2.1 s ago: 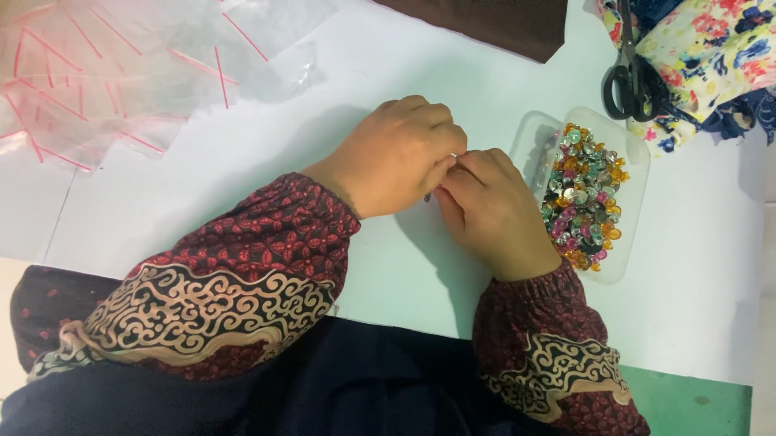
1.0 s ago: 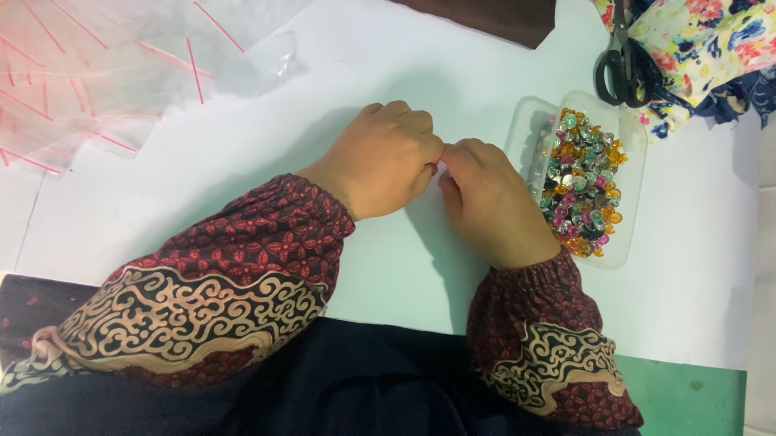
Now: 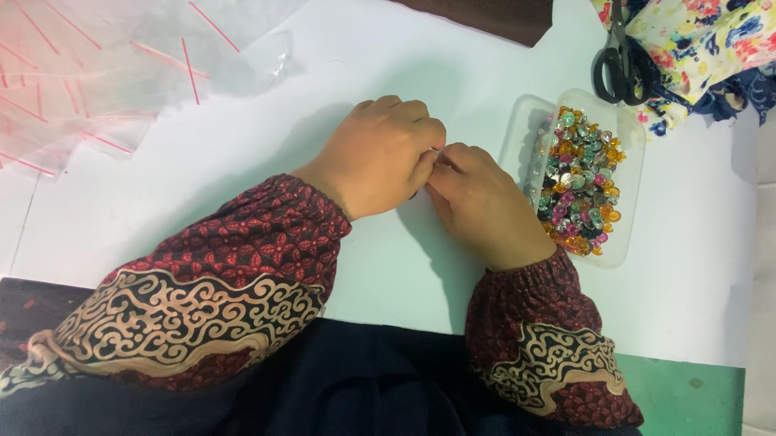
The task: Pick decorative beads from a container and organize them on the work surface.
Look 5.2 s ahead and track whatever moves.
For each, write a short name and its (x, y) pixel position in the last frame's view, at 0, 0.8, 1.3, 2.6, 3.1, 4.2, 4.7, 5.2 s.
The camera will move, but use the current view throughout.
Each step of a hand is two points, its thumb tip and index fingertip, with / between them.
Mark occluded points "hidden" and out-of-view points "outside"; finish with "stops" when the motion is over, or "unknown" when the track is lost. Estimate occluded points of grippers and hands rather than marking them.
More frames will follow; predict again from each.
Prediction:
left hand: (428, 154)/(430, 152) (430, 157)/(421, 169) (435, 166)/(432, 172) (437, 196)/(445, 175) (434, 196)/(442, 176) (432, 199)/(435, 186) (431, 201)/(434, 188) (436, 205)/(433, 191)
right hand: (428, 180)/(426, 180) (434, 185)/(435, 186) (445, 188)/(443, 189) (449, 191)/(452, 188) (445, 194)/(447, 188) (438, 206)/(448, 197) stops

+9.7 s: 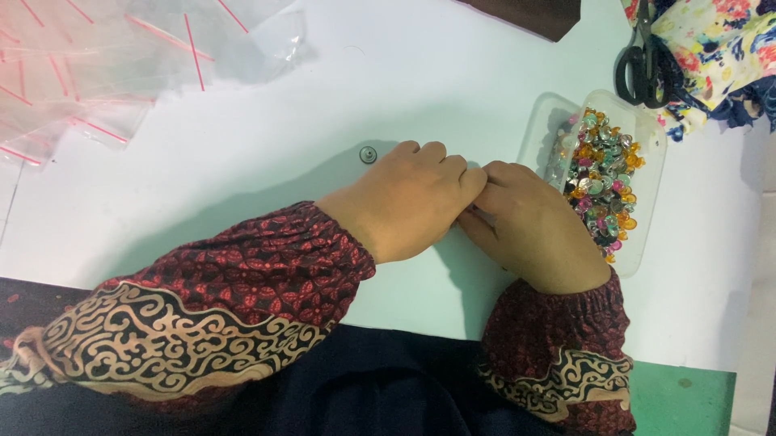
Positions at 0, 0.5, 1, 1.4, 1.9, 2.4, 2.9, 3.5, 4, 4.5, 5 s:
left hand: (453, 206)/(449, 194) (454, 204)/(450, 194) (455, 205)/(453, 197) (453, 206)/(453, 197) (438, 201)/(467, 185) (442, 201)/(465, 194) (440, 206)/(467, 192) (443, 207)/(465, 193) (444, 204)/(461, 196) stops
right hand: (457, 208)/(463, 204) (459, 212)/(464, 206) (462, 215)/(467, 209) (460, 213)/(467, 208) (459, 209)/(469, 207) (459, 215)/(475, 217) (460, 215)/(480, 223) (462, 217)/(483, 225) (465, 220)/(482, 218) stops

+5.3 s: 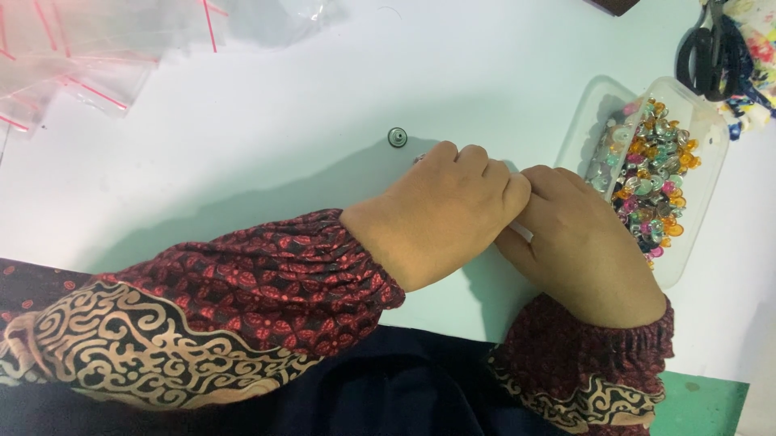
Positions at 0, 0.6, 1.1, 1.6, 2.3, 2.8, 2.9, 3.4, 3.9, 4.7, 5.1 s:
pink bead: hidden hidden hidden (506, 186) (585, 166) (649, 149) hidden hidden hidden hidden hidden
dark-rimmed round silver button: (396, 137) (396, 137) (396, 137) (415, 148) (441, 164) hidden hidden hidden hidden hidden hidden
shiny silver bead: (420, 160) hidden hidden hidden (461, 175) (460, 174) (460, 174) (460, 174) hidden hidden hidden
left hand: (478, 198)/(498, 193) (471, 198)/(495, 190) (467, 195)/(478, 203) (436, 157)/(449, 164) (384, 155)/(404, 172) (402, 157)/(432, 174) (402, 157)/(431, 177) (419, 157)/(438, 182) (433, 158)/(448, 172) (433, 168)/(447, 185) (435, 167)/(449, 182)
right hand: (492, 214)/(511, 216) (493, 215)/(510, 218) (501, 205)/(515, 209) (513, 218)/(512, 179) (503, 206)/(492, 208) (657, 159)/(657, 138) (640, 152)/(646, 123) (505, 171)/(493, 159) (516, 155)/(501, 128) (499, 167)/(496, 162) (500, 170)/(495, 169)

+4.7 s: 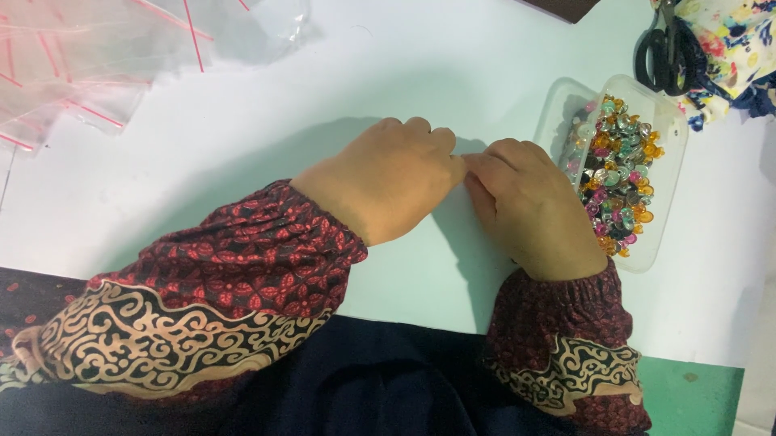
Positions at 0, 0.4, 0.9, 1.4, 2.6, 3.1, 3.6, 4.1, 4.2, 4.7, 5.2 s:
left hand: (410, 176)/(424, 192) (412, 176)/(426, 189) (414, 177)/(424, 195) (421, 192)/(432, 207) (431, 205)/(431, 234) (431, 213)/(433, 238) (437, 218)/(438, 243) (437, 220)/(437, 244) (439, 219)/(440, 242) stops
right hand: (471, 172)/(468, 168) (472, 175)/(467, 174) (470, 178)/(469, 176) (481, 181)/(479, 161) (486, 201)/(479, 171) (487, 205)/(478, 171) (483, 207)/(472, 172) (480, 206)/(473, 171) (480, 205)/(472, 170) (486, 205)/(480, 173) (554, 157)/(558, 137)

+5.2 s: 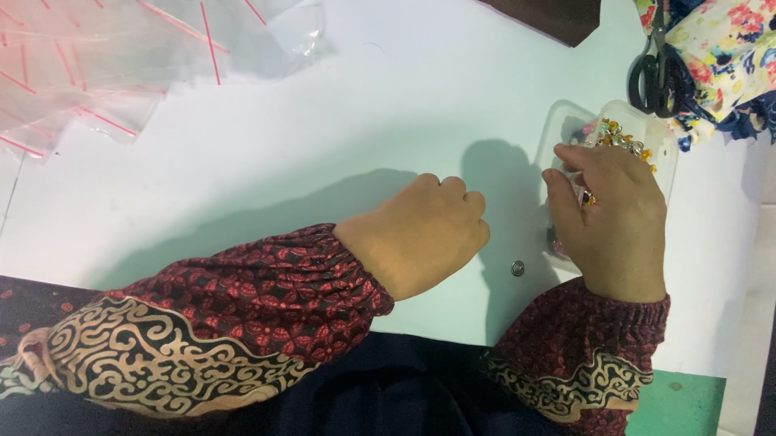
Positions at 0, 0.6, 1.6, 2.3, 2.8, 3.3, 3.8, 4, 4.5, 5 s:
left hand: (444, 230)/(448, 250) (433, 230)/(439, 254) (437, 231)/(442, 254) (425, 234)/(436, 260) (435, 235)/(441, 261) (423, 231)/(435, 260) (430, 233)/(441, 257) (433, 231)/(440, 257) (427, 232)/(439, 257) (433, 236)/(442, 259)
right hand: (556, 171)/(560, 152) (591, 176)/(578, 158) (589, 172)/(570, 159) (578, 183)/(567, 170) (581, 185)/(569, 173) (625, 188)/(600, 175) (638, 186)/(623, 168) (644, 190)/(629, 176) (605, 195)/(618, 181) (681, 198)/(698, 179)

